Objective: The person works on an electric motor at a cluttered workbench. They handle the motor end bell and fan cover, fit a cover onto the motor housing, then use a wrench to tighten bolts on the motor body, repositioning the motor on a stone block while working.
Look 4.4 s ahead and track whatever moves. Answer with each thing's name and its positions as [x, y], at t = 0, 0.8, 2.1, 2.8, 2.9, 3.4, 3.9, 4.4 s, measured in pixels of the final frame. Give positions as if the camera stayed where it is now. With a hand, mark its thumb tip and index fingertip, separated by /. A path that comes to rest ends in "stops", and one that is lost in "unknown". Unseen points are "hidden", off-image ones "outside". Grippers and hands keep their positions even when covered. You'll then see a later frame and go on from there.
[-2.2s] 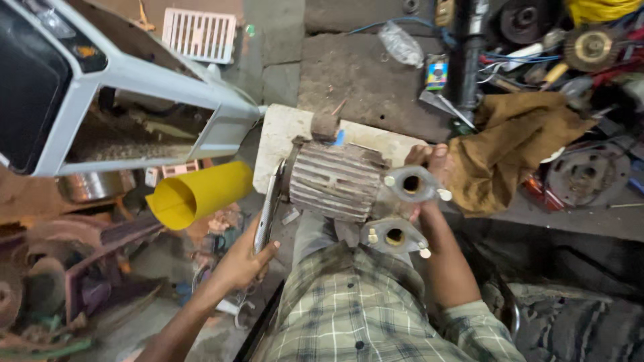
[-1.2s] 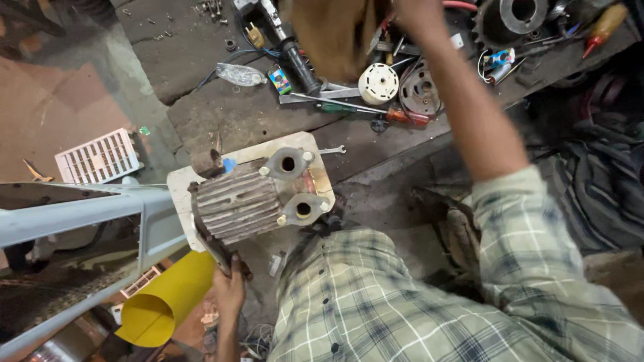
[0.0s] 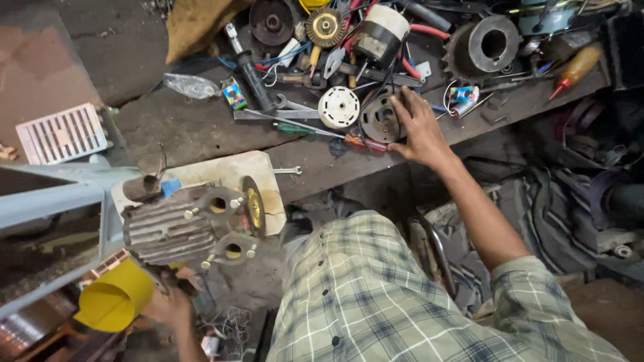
ribbed electric pump motor with white base plate: [179, 227] [180, 229] [183, 227] [174, 225] [177, 224] [176, 218] [188, 215] [200, 222]
steel locking wrench: [153, 274] [157, 279] [177, 273] hidden hidden hidden hidden [189, 261]
rusty round motor end plate: [385, 118] [412, 119] stops
small round white slotted motor: [339, 107] [339, 107] hidden [310, 5] stops
left hand: [166, 271]/[179, 275] [167, 265]/[174, 271] [173, 262]/[181, 260] [128, 248]/[128, 232] [130, 246]/[136, 226] [136, 242]/[143, 227] [142, 234]/[147, 218] [151, 234]/[175, 222]
right hand: [391, 149]/[393, 93] [414, 153]/[420, 115] unknown

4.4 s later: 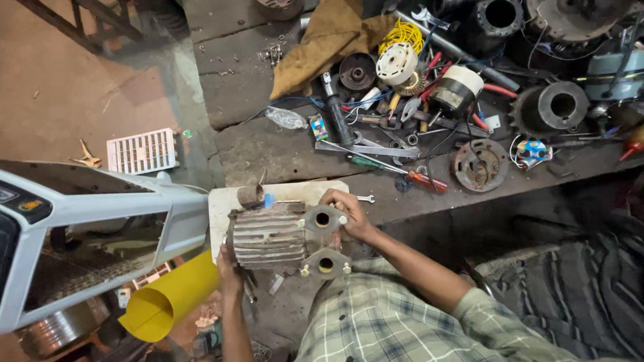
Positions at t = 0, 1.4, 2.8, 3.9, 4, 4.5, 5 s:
ribbed electric pump motor with white base plate: [279, 236] [277, 238] [290, 240] [308, 227] [309, 230] [304, 252] [288, 246]
steel locking wrench: [245, 279] [238, 281] [232, 272] [256, 254] [254, 261] [243, 287] [225, 279]
left hand: [218, 246]/[237, 239] [226, 270]/[238, 276] [245, 279]/[241, 295] [253, 248]/[258, 238] [252, 251]/[258, 242] [247, 286]/[257, 275] [239, 267]/[232, 287]
right hand: [339, 207]/[326, 209] [333, 194]/[332, 209] [342, 190]/[339, 208] [359, 172]/[355, 201] [365, 176]/[359, 206] [360, 199]/[355, 228] [362, 190]/[360, 224]

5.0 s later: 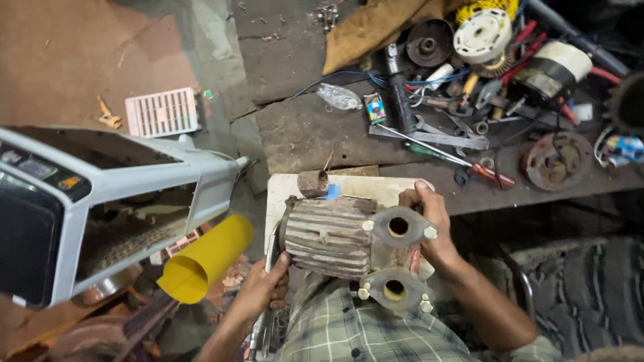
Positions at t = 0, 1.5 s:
ribbed electric pump motor with white base plate: [337, 238] [315, 306]
steel locking wrench: [271, 266] outside
left hand: [284, 255]/[277, 275] [278, 358]/outside
right hand: [424, 185]/[417, 220] [374, 217]/[372, 248]

